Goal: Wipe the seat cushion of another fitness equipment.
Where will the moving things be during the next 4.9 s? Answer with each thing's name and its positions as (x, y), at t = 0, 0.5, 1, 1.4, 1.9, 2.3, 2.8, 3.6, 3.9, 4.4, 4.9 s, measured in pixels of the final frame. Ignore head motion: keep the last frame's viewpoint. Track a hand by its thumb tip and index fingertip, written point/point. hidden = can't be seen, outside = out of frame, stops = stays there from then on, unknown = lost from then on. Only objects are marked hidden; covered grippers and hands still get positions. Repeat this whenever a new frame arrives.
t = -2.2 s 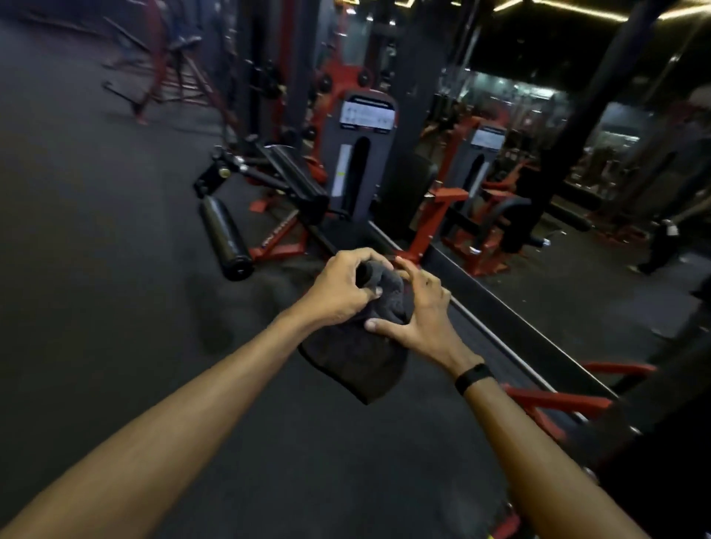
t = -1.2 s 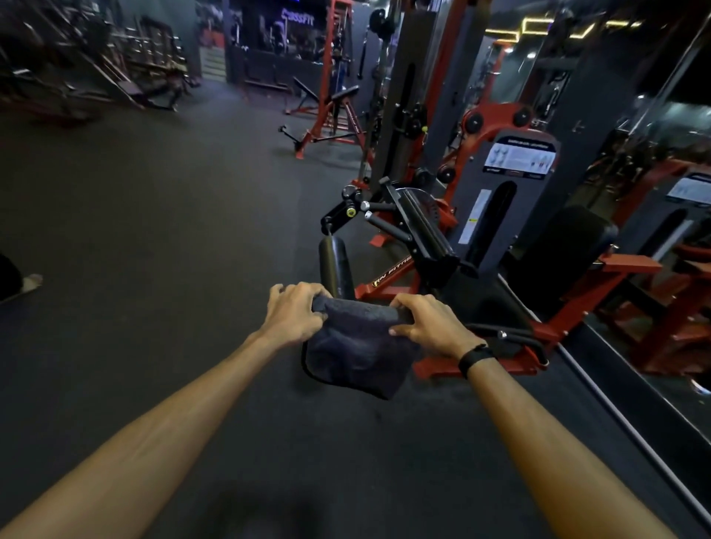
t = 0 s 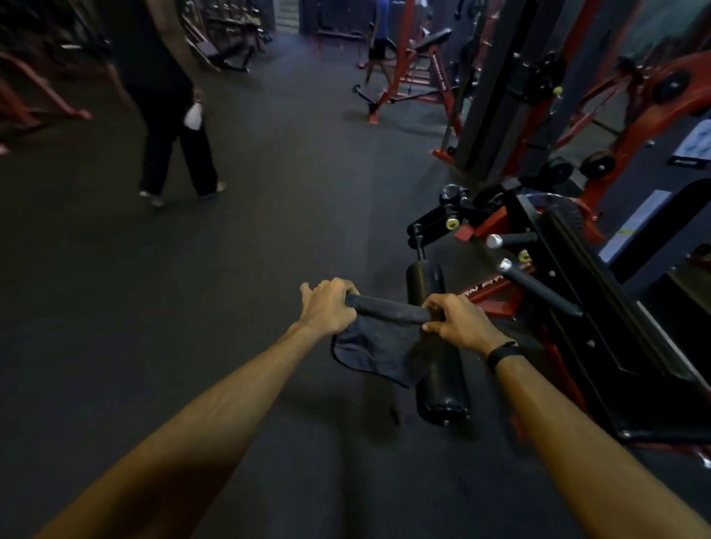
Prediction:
dark gray cleaning cloth: (383, 339) (357, 287) (401, 350) (437, 383) (440, 378) (444, 379) (442, 390) (447, 389) (446, 379) (442, 372) (440, 373)
black padded leg roller: (437, 347) (437, 347) (437, 347) (437, 347) (437, 347) (437, 347) (437, 347) (437, 347) (437, 347) (437, 347) (427, 328)
left hand: (344, 311)/(358, 304) (314, 258)/(328, 249) (369, 318)/(378, 316) (446, 327)/(445, 328) (449, 343)/(455, 326) (451, 324)/(450, 322) (449, 326)/(446, 323) (448, 326)/(446, 322) (448, 326)/(447, 322) (447, 325)/(449, 321) (426, 322)/(439, 316)
right hand: (423, 329)/(424, 312) (395, 270)/(396, 253) (438, 351)/(441, 339) (478, 394)/(480, 391) (444, 359)/(475, 368) (441, 345)/(462, 365) (467, 364)/(465, 392) (466, 363)/(461, 383) (459, 355)/(460, 375) (439, 350)/(454, 368) (441, 353)/(459, 370)

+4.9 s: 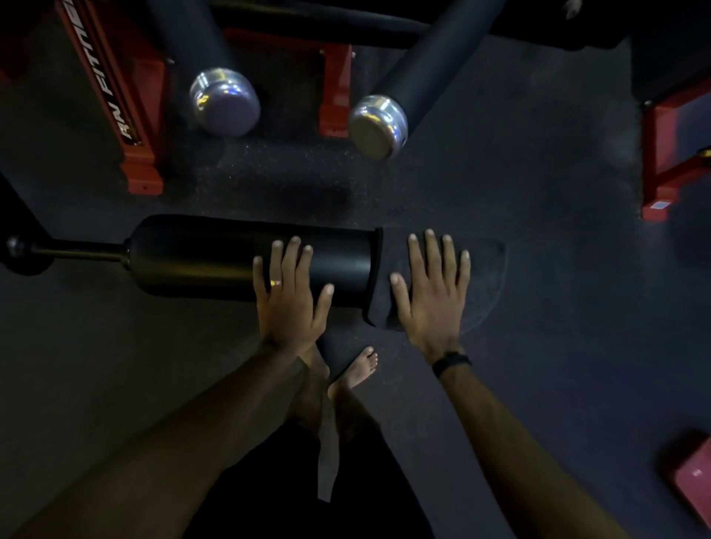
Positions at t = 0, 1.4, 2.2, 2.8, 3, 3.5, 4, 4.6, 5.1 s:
dark gray cleaning cloth: (435, 280) (435, 273) (435, 264) (435, 260) (436, 252) (422, 278) (423, 256) (419, 243) (418, 256)
left hand: (325, 280)/(302, 249) (303, 240)/(288, 221) (303, 258)/(284, 236) (314, 234)/(287, 215) (314, 237)/(290, 220) (310, 253)/(285, 224) (308, 274)/(284, 242) (264, 222)/(251, 221) (264, 283)/(239, 249)
right hand: (399, 270)/(417, 241) (397, 253)/(407, 236) (390, 221)/(408, 232) (399, 232)/(426, 234) (405, 220)/(428, 226) (390, 268)/(411, 255) (386, 237)/(409, 230) (373, 211)/(401, 219) (381, 224)/(405, 229)

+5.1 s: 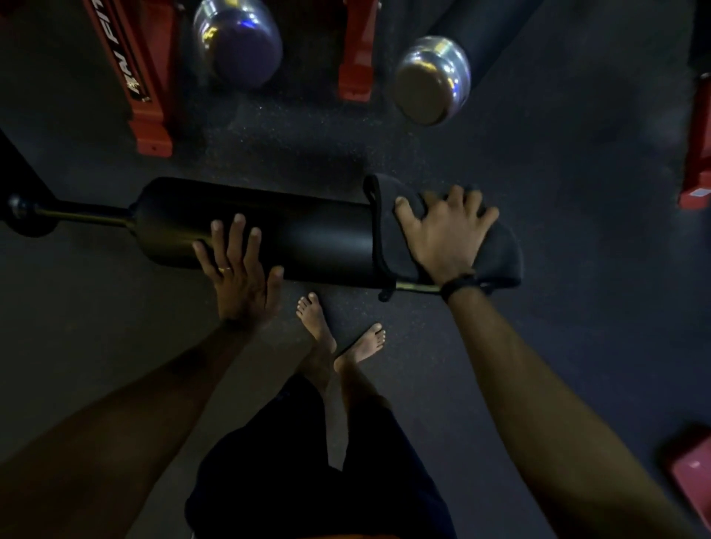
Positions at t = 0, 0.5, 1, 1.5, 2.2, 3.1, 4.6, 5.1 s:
dark gray cleaning cloth: (442, 239) (438, 253) (438, 222) (406, 230) (398, 227) (390, 247) (395, 212) (391, 224)
left hand: (276, 260)/(250, 222) (295, 193)/(277, 193) (294, 196)/(274, 205) (296, 201)/(274, 205) (295, 210)/(272, 198) (273, 188)/(253, 197) (269, 220)/(250, 199) (268, 217)/(247, 196)
right hand: (404, 203)/(429, 209) (401, 235)/(425, 222) (392, 186)/(419, 198) (362, 189)/(392, 199) (351, 188)/(382, 191) (355, 220)/(381, 220) (346, 178)/(376, 183) (352, 184)/(377, 193)

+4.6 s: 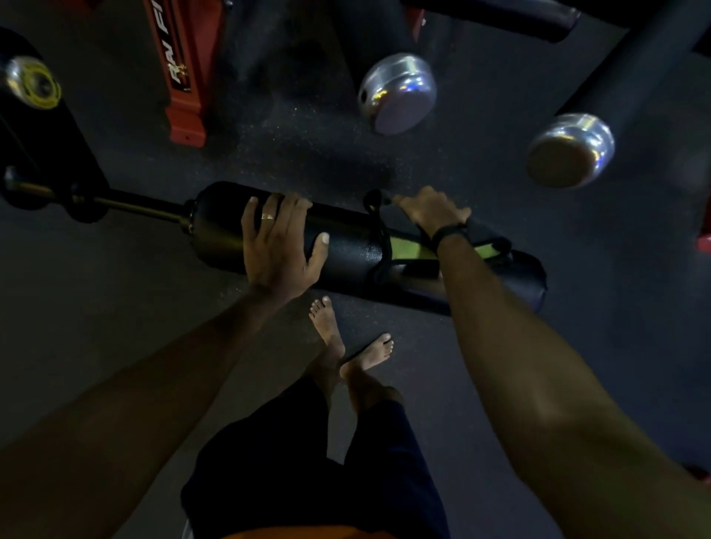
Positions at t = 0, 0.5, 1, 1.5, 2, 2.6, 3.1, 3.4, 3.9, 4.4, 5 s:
dark gray cleaning cloth: (438, 233) (436, 246) (437, 256) (437, 231) (435, 234) (432, 241) (426, 263) (427, 241) (408, 257) (403, 238) (402, 234)
left hand: (320, 231)/(302, 208) (321, 229)/(300, 205) (320, 229)/(298, 212) (314, 204)/(295, 204) (312, 210)/(295, 203) (306, 216)/(293, 198) (302, 193)/(285, 193) (301, 198)/(285, 207) (301, 199)/(284, 205) (296, 212)/(282, 197) (295, 210)/(281, 195)
right hand: (396, 196)/(420, 203) (404, 204)/(424, 214) (404, 220)/(428, 228) (397, 197)/(420, 204) (398, 201)/(420, 208) (397, 197)/(421, 208) (400, 232)/(420, 234) (397, 193)/(420, 203) (379, 225)/(399, 231) (374, 199)/(393, 215) (371, 185)/(384, 207)

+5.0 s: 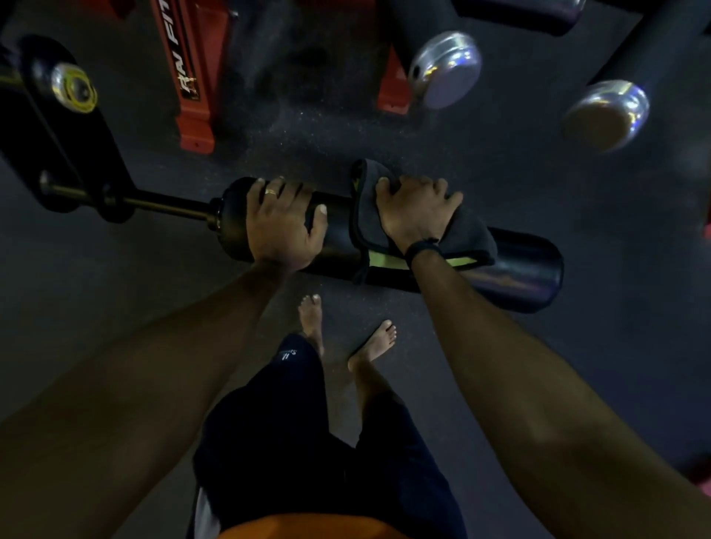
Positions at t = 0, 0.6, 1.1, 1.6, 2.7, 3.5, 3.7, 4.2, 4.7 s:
dark gray cleaning cloth: (420, 224) (419, 218) (410, 240) (407, 237) (401, 258) (403, 249) (416, 224) (405, 248) (419, 213)
left hand: (317, 204)/(302, 190) (317, 207)/(304, 191) (329, 186)/(309, 201) (320, 214)/(303, 195) (314, 194)/(288, 212) (315, 197)/(295, 202) (313, 197)/(295, 202) (307, 207)/(297, 194) (306, 213)/(296, 190)
right hand: (389, 177)/(401, 199) (384, 171)/(406, 189) (383, 197)/(401, 213) (377, 202)/(395, 212) (384, 224)/(401, 236) (375, 204)/(395, 213) (381, 175)/(399, 193) (375, 217)/(397, 219) (378, 172)/(398, 186)

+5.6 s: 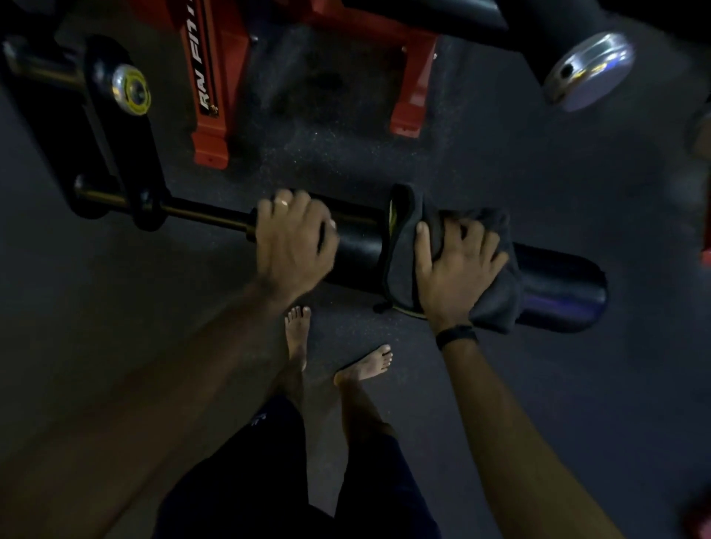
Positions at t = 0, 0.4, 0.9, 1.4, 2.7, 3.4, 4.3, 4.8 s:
dark gray cleaning cloth: (451, 262) (453, 252) (366, 229) (430, 247) (378, 226) (483, 249) (503, 250) (371, 226)
black padded leg roller: (429, 262) (423, 258) (431, 262) (414, 250) stops
left hand: (325, 217)/(315, 216) (314, 188)/(298, 188) (287, 166)/(286, 174) (279, 162)/(267, 150) (285, 195)/(280, 194) (286, 199)/(284, 188) (271, 209)/(281, 190) (266, 209)/(248, 178)
right hand: (428, 225)/(446, 236) (429, 203)/(450, 220) (330, 189)/(350, 200) (404, 201)/(425, 219) (342, 182)/(361, 199) (430, 222)/(477, 227) (461, 216)/(497, 230) (322, 199)/(348, 195)

